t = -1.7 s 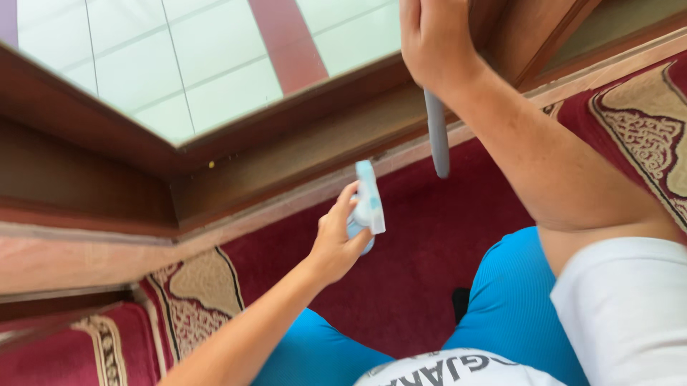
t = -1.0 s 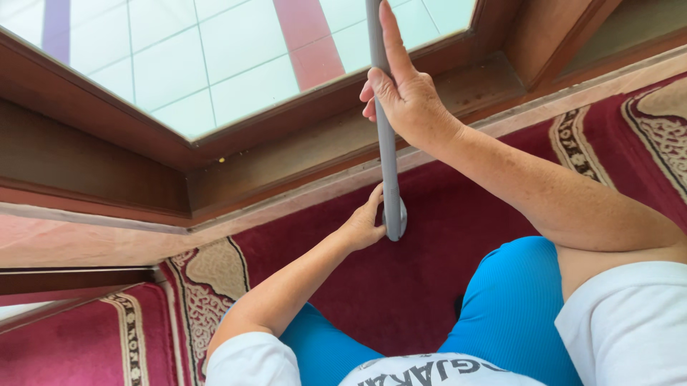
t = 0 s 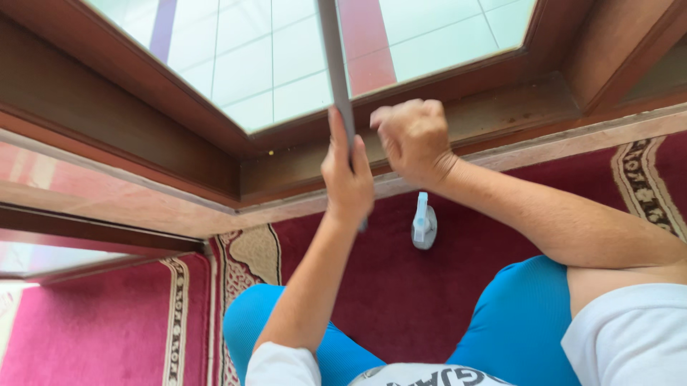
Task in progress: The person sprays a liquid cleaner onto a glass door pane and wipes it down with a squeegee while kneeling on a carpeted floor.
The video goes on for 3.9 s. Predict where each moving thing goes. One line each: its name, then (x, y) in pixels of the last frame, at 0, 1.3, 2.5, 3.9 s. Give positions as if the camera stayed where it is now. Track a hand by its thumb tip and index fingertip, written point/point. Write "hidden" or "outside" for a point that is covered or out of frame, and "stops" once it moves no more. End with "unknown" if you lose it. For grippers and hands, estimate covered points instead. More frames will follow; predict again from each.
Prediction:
red squeegee with long gray handle: (336, 64) (279, 30) (281, 49) (308, 44)
left hand: (361, 140)/(335, 108) (330, 98)/(292, 75) (344, 134)/(308, 115) (355, 126)/(324, 104)
right hand: (381, 127)/(377, 118) (398, 222)/(404, 219) stops

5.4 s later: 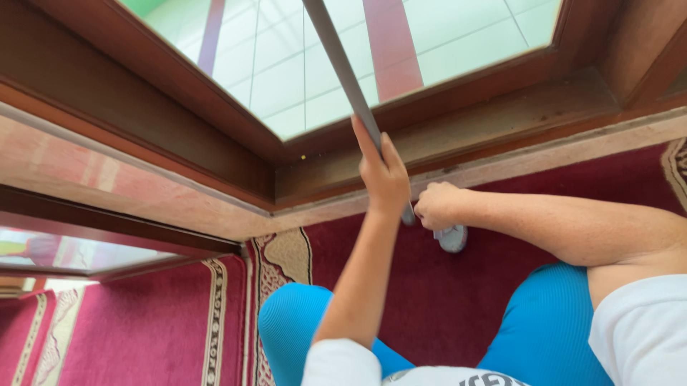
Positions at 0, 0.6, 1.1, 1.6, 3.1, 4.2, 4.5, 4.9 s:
light blue spray bottle: (452, 236) (452, 236) (452, 236) (452, 236) (418, 238) (382, 265) (386, 264) (393, 256)
red squeegee with long gray handle: (341, 66) (370, 110) (370, 105) (361, 100) (483, 57) (393, 58) (430, 60) (387, 98)
left hand: (386, 137)/(350, 113) (407, 202)/(379, 179) (400, 171)/(369, 146) (391, 148)/(356, 125) (394, 254)/(424, 248) (390, 248)/(429, 231) (393, 246)/(426, 228) (392, 241)/(420, 223)
right hand: (425, 220)/(428, 217) (418, 212)/(418, 211) (417, 200)/(412, 195) (416, 177)/(416, 170) (491, 95)/(489, 66) (444, 91)/(413, 70) (417, 66)/(415, 49) (393, 132)/(395, 105)

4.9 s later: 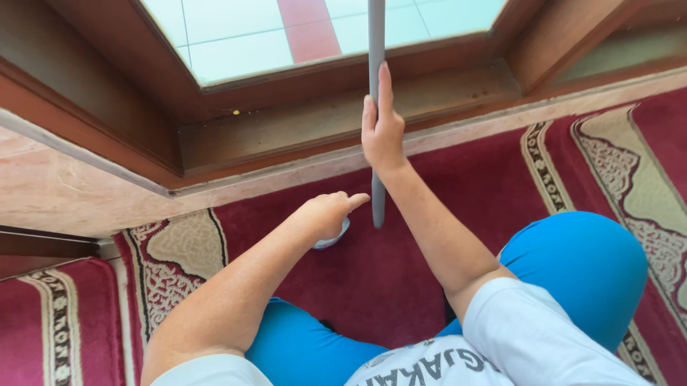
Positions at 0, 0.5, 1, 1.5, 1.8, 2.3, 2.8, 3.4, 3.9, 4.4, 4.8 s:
red squeegee with long gray handle: (377, 48) outside (400, 75) outside outside (401, 86) (396, 18) (394, 19) outside (402, 78) (390, 20)
right hand: (369, 90)/(390, 56) (389, 28)/outside outside (391, 39)/outside outside outside (381, 72)/(406, 36) (381, 79)/(406, 49) (402, 21)/outside outside (377, 79)/(402, 37)

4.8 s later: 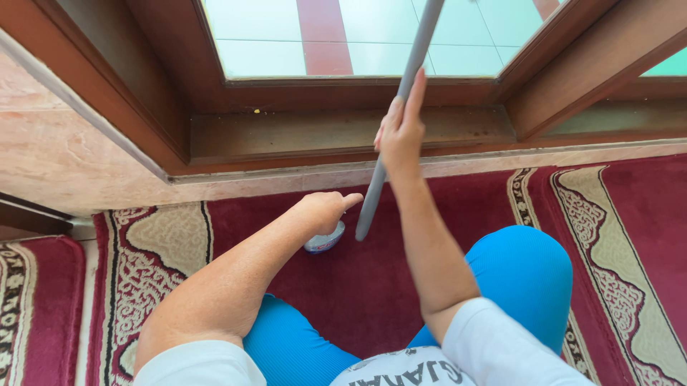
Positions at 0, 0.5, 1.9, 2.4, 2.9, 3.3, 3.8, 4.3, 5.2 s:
light blue spray bottle: (325, 238) (331, 234) (335, 232) (349, 228) (352, 227) (355, 224) (361, 223) stops
red squeegee with long gray handle: (421, 45) (469, 118) (459, 134) (474, 159) (348, 19) (441, 126) (455, 142) (317, 2) (437, 133)
left hand: (336, 221)/(362, 195) (324, 223)/(362, 201) (320, 224)/(349, 211) (321, 227)/(354, 207) (320, 223)/(362, 201) (318, 229)/(358, 200) (328, 229)/(364, 194) (342, 225)/(359, 182) (360, 199)/(371, 153)
right hand: (398, 94)/(428, 62) (479, 11)/(480, 8) (485, 28)/(499, 8) (474, 36)/(473, 26) (389, 76)/(390, 57) (467, 32)/(461, 31) (481, 24)/(468, 43) (365, 74)/(361, 44) (467, 18)/(448, 49)

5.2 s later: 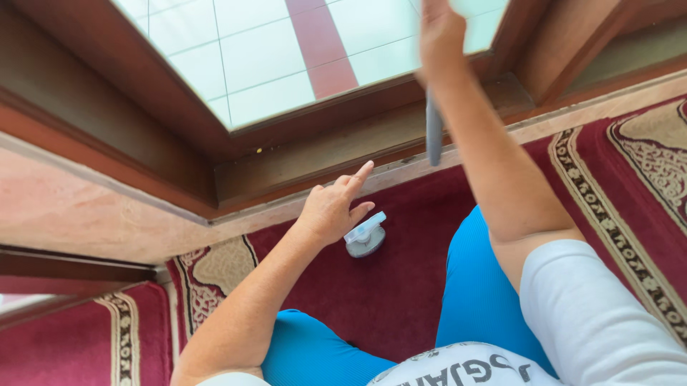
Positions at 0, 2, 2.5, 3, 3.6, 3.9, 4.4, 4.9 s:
red squeegee with long gray handle: (434, 118) (320, 73) (321, 94) (439, 134) (316, 57) (352, 59) (297, 62) (440, 123)
left hand: (373, 207)/(369, 161) (352, 138)/(307, 100) (357, 169)/(317, 135) (373, 205)/(361, 152) (344, 241)/(370, 208) (347, 238)/(368, 201) (352, 238)/(379, 207) (356, 240)/(377, 218)

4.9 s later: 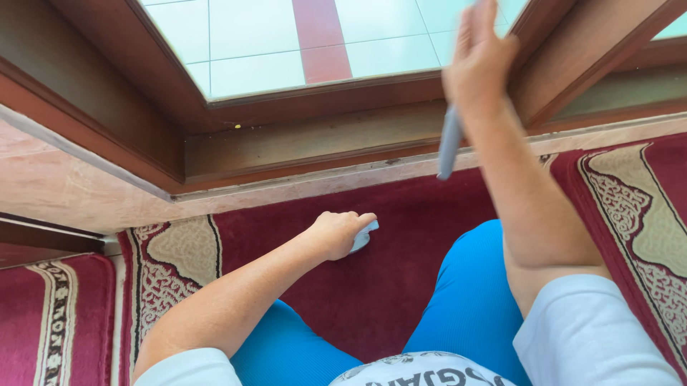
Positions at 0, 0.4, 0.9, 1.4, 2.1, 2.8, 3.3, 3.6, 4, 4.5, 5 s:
red squeegee with long gray handle: (452, 129) (362, 21) (292, 39) (451, 8) (442, 11) (369, 17) (467, 113) (296, 29) (463, 114) (402, 18) (389, 35)
left hand: (350, 236)/(373, 216) (353, 238)/(366, 220) (349, 241)/(358, 226) (351, 242)/(359, 221) (354, 241)/(363, 223) (352, 236)/(356, 226) (355, 236)/(358, 227) (355, 233)/(359, 223) (357, 234)/(360, 224) (353, 237)/(361, 226) (357, 234)/(360, 220)
right hand: (462, 16)/(465, 15) (380, 65)/(387, 59) (351, 106)/(338, 77) (436, 22)/outside (428, 28)/outside (370, 63)/(378, 61) outside/(491, 3) (354, 88)/(353, 73) outside/(475, 14) (406, 49)/(410, 44) (384, 91)/(407, 43)

